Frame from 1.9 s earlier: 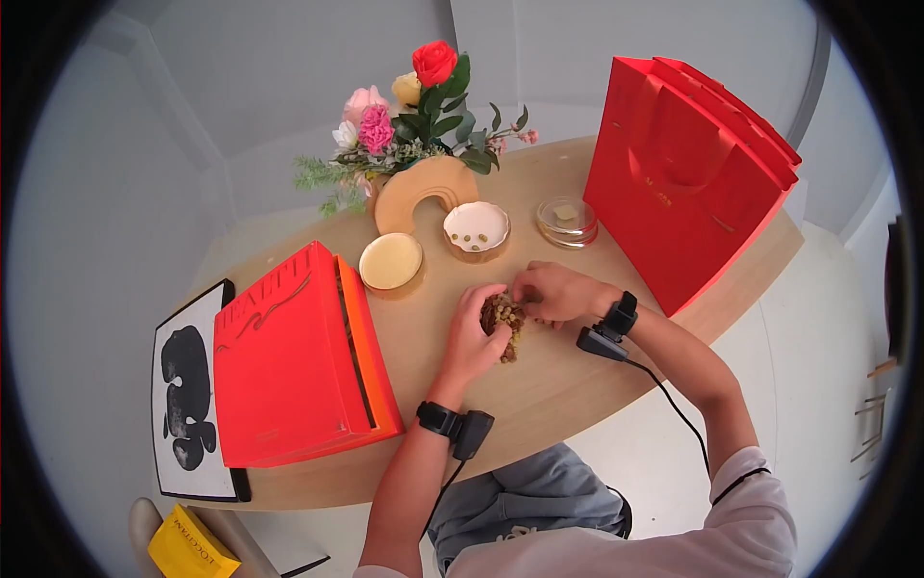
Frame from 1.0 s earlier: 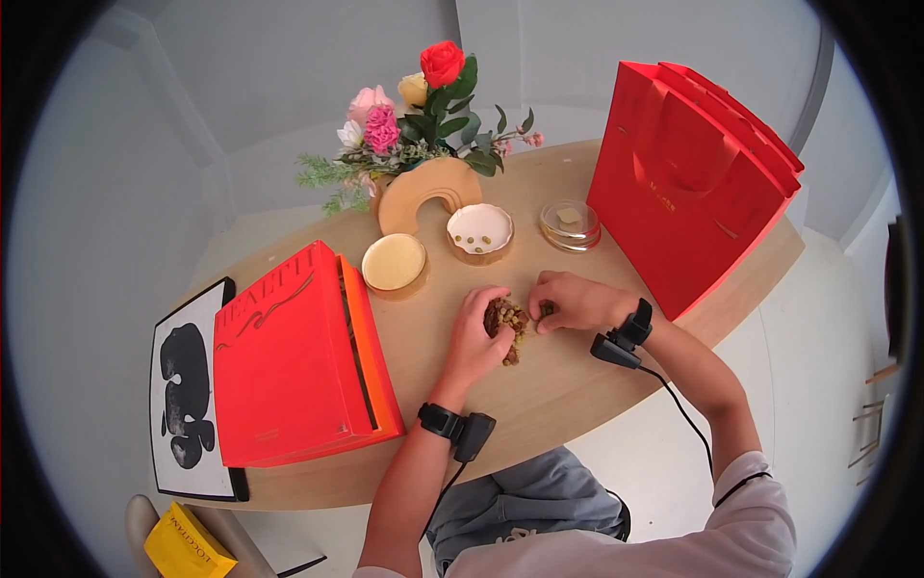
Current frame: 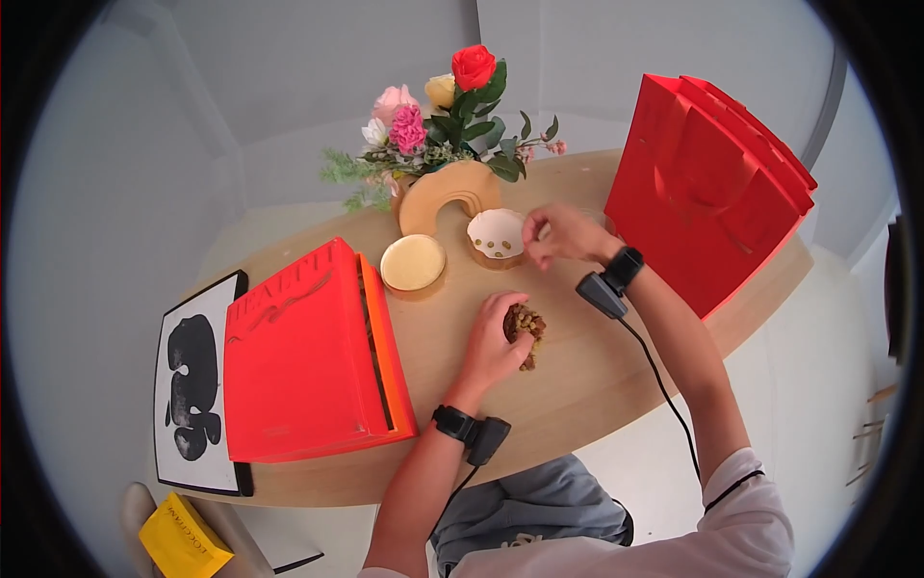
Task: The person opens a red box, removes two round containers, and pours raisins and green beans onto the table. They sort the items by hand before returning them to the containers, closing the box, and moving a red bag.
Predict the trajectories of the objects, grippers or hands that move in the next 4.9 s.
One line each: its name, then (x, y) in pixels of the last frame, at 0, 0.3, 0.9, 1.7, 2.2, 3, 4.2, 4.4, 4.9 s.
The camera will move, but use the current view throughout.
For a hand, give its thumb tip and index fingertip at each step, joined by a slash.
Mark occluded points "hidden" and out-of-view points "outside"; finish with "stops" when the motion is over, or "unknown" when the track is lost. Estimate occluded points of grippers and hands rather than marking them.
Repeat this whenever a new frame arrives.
left hand: (522, 333)/(524, 299) (510, 328)/(516, 296) (488, 317)/(498, 288) stops
right hand: (528, 251)/(529, 249) (504, 227)/(502, 219) (535, 331)/(518, 316) (531, 316)/(520, 307) (535, 283)/(530, 280) (532, 301)/(522, 288) (523, 230)/(521, 220) (535, 252)/(531, 243) (536, 275)/(534, 274)

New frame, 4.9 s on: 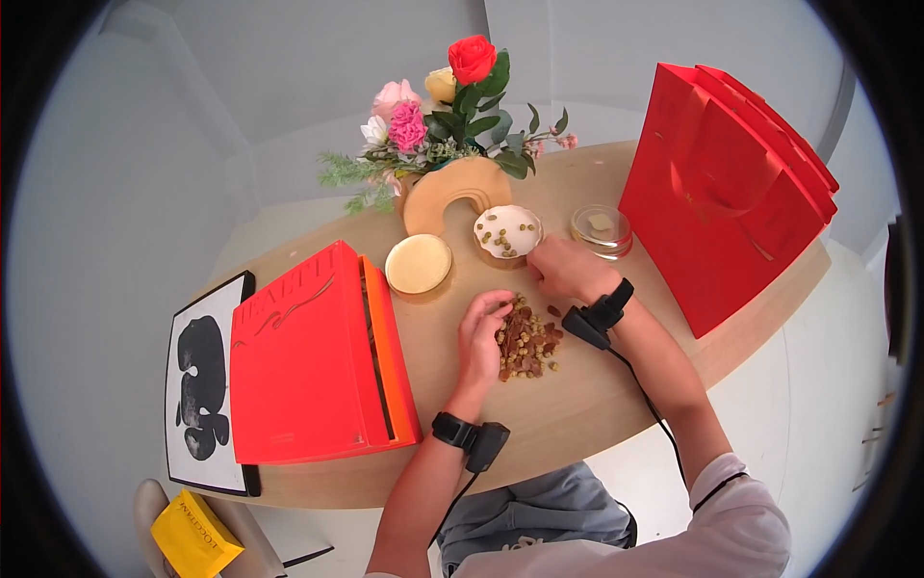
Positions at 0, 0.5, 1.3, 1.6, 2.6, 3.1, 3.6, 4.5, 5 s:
right hand: (546, 277)/(544, 275) (537, 287)/(524, 273) (530, 299)/(531, 289) (534, 292)/(535, 282) (543, 333)/(533, 313) (534, 336)/(527, 322) (546, 269)/(544, 260) (522, 298)/(515, 290) (514, 251)/(511, 243)

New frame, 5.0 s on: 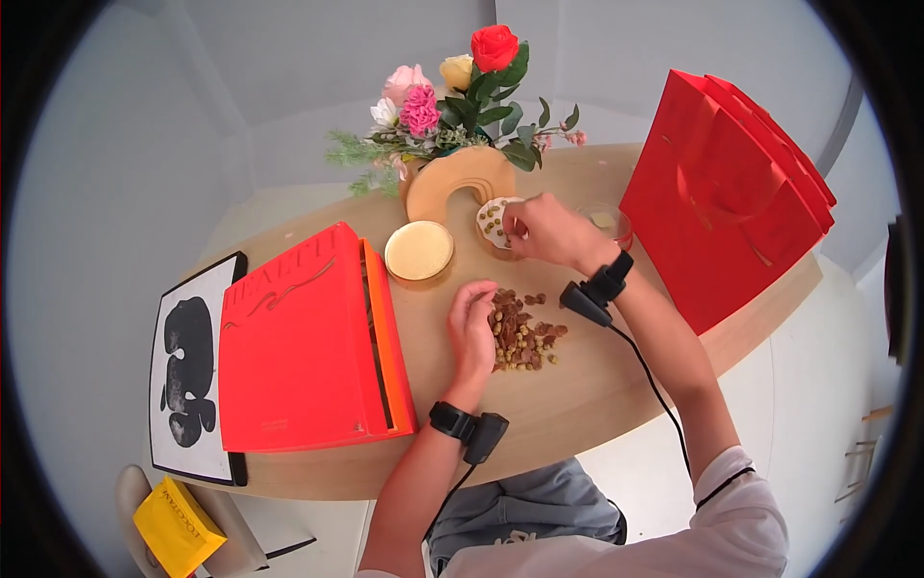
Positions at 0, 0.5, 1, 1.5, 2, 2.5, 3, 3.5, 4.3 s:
right hand: (519, 242)/(516, 234) (537, 255)/(531, 251) (546, 337)/(528, 323) (533, 338)/(524, 328) (532, 328)/(522, 317) (519, 263)/(518, 246) (564, 354)/(545, 334) (569, 338)/(557, 331) (563, 335)/(555, 317)

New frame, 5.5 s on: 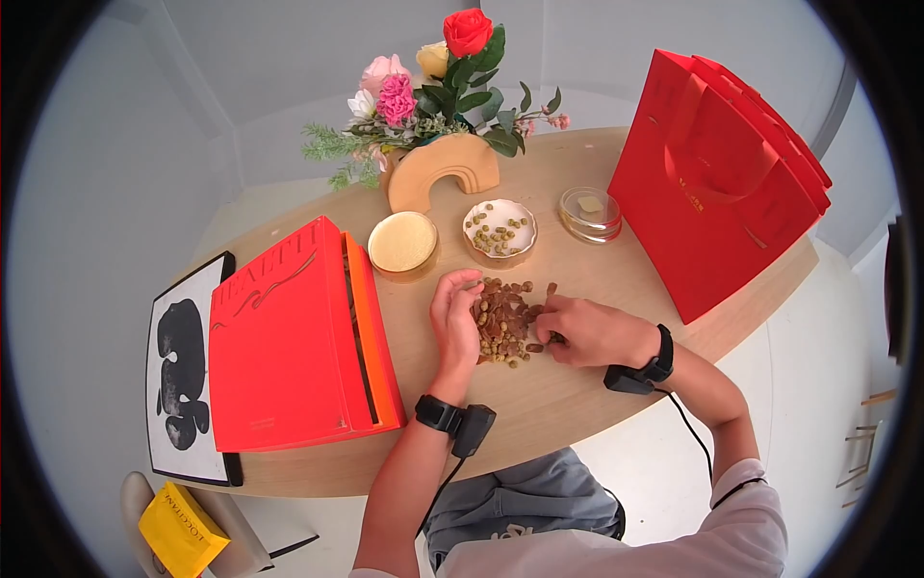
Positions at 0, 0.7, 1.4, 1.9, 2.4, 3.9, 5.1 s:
left hand: (464, 287)/(475, 274) (464, 288)/(478, 274) (464, 289)/(476, 275) (466, 292)/(475, 276) (464, 288)/(477, 275) (470, 293)/(474, 274) (491, 311)/(486, 300)
right hand: (556, 349)/(551, 342) (582, 361)/(577, 351) (573, 356)/(566, 349) (519, 249)/(516, 245) (562, 234)/(560, 228) (522, 316)/(516, 306) (544, 259)/(546, 262)

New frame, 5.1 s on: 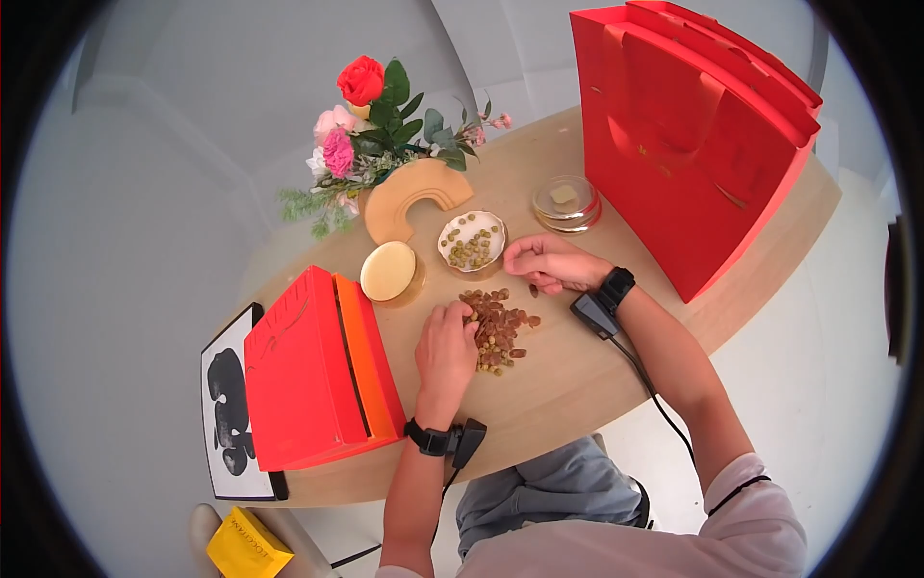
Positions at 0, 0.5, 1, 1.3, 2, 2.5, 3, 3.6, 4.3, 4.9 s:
left hand: (472, 324)/(465, 314) (475, 316)/(468, 310) (460, 272)/(449, 257) (473, 366)/(463, 344) (470, 369)/(470, 349) (466, 366)/(461, 353) (479, 370)/(460, 343) (509, 350)/(492, 337) (512, 344)/(494, 353) (494, 332)/(480, 347)
right hand: (508, 267)/(512, 269) (508, 264)/(510, 267) (507, 276)/(506, 277) (498, 323)/(496, 317) (500, 360)/(488, 352) (498, 359)/(490, 354) (497, 332)/(495, 327) (510, 290)/(508, 291) stops

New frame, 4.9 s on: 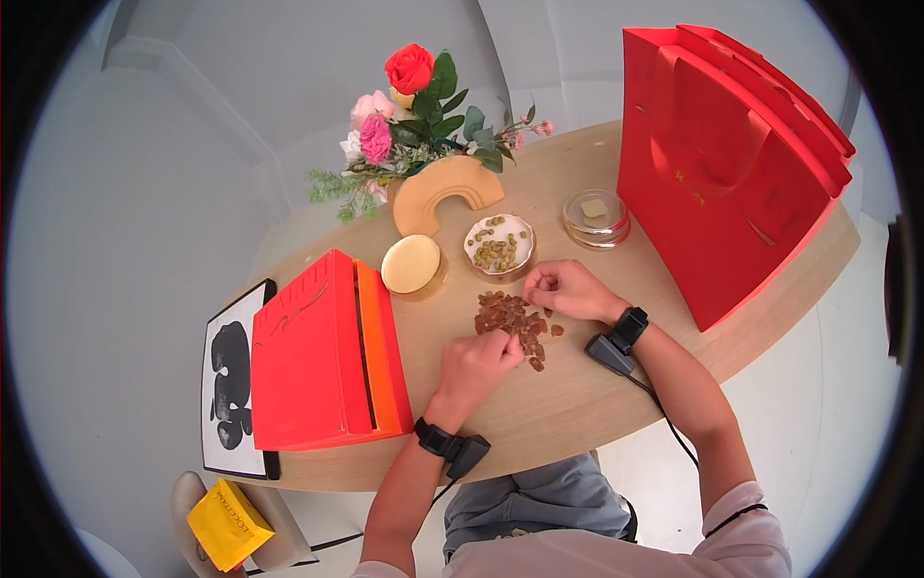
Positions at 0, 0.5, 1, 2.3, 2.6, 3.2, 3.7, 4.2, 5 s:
left hand: (512, 337)/(496, 351) (458, 224)/(467, 246) (479, 204)/(492, 212) (514, 367)/(504, 343) (515, 366)/(508, 348) (502, 372)/(499, 360) (494, 375)/(495, 364) (488, 382)/(493, 371) (484, 384)/(491, 371)
right hand: (532, 296)/(528, 296) (531, 294)/(527, 294) (529, 296)/(527, 294) (531, 295)/(527, 296) (531, 294)/(529, 296) (534, 293)/(528, 291) (531, 291)/(525, 291) (538, 404)/(541, 369) (532, 367)/(537, 356)

